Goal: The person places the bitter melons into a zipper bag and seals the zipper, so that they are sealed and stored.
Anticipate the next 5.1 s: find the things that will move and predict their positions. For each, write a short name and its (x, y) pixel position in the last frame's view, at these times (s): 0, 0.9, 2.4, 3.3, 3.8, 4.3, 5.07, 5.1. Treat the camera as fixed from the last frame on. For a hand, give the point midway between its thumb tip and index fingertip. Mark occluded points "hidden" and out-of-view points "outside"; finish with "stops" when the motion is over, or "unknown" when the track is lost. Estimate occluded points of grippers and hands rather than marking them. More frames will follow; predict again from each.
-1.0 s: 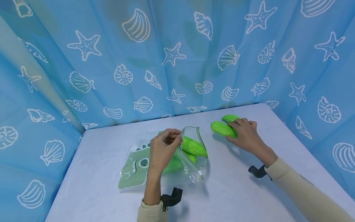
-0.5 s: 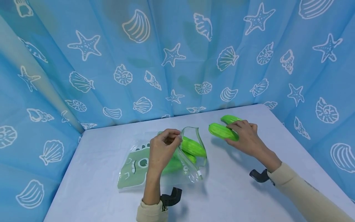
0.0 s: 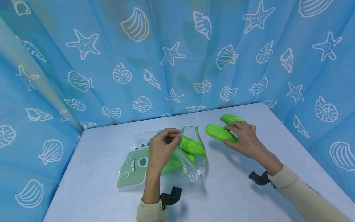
green bitter melon: (221, 134) (213, 136) (193, 141) (185, 143) hidden hidden hidden hidden
right hand: (225, 134) (218, 137) (195, 140) (187, 141) (214, 122) (227, 118) (238, 121) (239, 122)

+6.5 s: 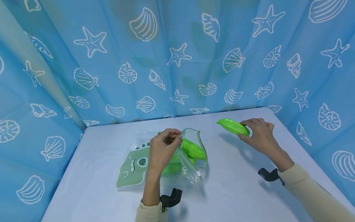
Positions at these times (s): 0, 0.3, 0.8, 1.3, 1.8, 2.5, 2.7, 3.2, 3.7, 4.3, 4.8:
clear zipper bag with green print: (163, 162) (163, 161) (163, 161) (163, 161) (162, 161) (163, 161) (163, 161) (163, 161) (163, 161) (163, 161) (176, 157)
green bitter melon: (234, 128) (230, 129) (225, 133) (219, 139) (220, 142) (208, 145) (202, 147) (193, 148) (191, 147) (188, 146) (195, 144)
right hand: (240, 129) (238, 131) (233, 136) (227, 141) (227, 143) (215, 146) (209, 147) (198, 147) (191, 145) (201, 128) (208, 128)

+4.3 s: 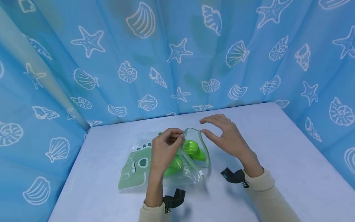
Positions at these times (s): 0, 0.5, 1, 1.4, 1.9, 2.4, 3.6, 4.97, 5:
clear zipper bag with green print: (165, 162) (178, 158) (185, 156) (195, 150) (221, 144) (207, 133) (215, 137) (217, 146) (217, 146)
green bitter melon: (190, 147) (195, 145) (194, 152) (190, 151) (213, 147) hidden hidden hidden hidden
left hand: (186, 133) (188, 128) (188, 126) (182, 123) (212, 148) (177, 132) (174, 126) (194, 135) (194, 135)
right hand: (203, 127) (211, 126) (213, 136) (223, 123) (249, 114) (250, 113) (219, 123) (198, 135) (198, 135)

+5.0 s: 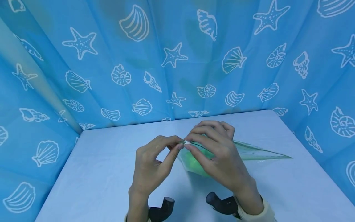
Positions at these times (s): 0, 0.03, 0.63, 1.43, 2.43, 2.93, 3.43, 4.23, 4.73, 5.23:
left hand: (184, 143) (184, 143) (186, 142) (184, 141) (180, 139) (179, 138) (180, 138) (178, 137) stops
right hand: (188, 143) (188, 144) (191, 144) (193, 143) (195, 142) (196, 142) (198, 142) (199, 141) (203, 140) (204, 140)

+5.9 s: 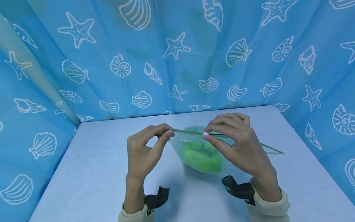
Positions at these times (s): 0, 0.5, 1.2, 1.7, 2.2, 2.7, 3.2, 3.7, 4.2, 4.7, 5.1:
clear zipper bag with green print: (208, 151) (206, 151) (205, 150) (205, 150) (204, 150) (204, 150) (203, 150) (202, 151) (202, 152) (204, 143) (194, 131)
left hand: (175, 131) (173, 130) (171, 130) (171, 129) (171, 129) (171, 129) (170, 128) (171, 127) (172, 128) (176, 117) (161, 101)
right hand: (207, 136) (206, 136) (207, 135) (208, 136) (208, 136) (208, 136) (208, 135) (206, 134) (206, 137) (220, 129) (230, 111)

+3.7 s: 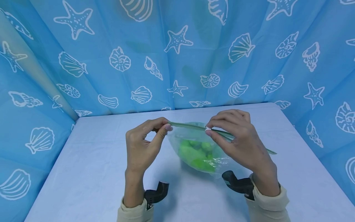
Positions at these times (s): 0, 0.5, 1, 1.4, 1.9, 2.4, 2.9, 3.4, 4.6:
clear zipper bag with green print: (204, 148) (204, 149) (207, 141) (196, 128) (195, 131) (196, 130) (195, 131) (194, 132) (189, 117)
left hand: (173, 124) (174, 125) (178, 113) (163, 97) (167, 99) (162, 100) (154, 101) (149, 102) (157, 106)
right hand: (209, 132) (208, 134) (223, 127) (234, 107) (205, 108) (225, 110) (243, 110) (253, 112) (233, 110)

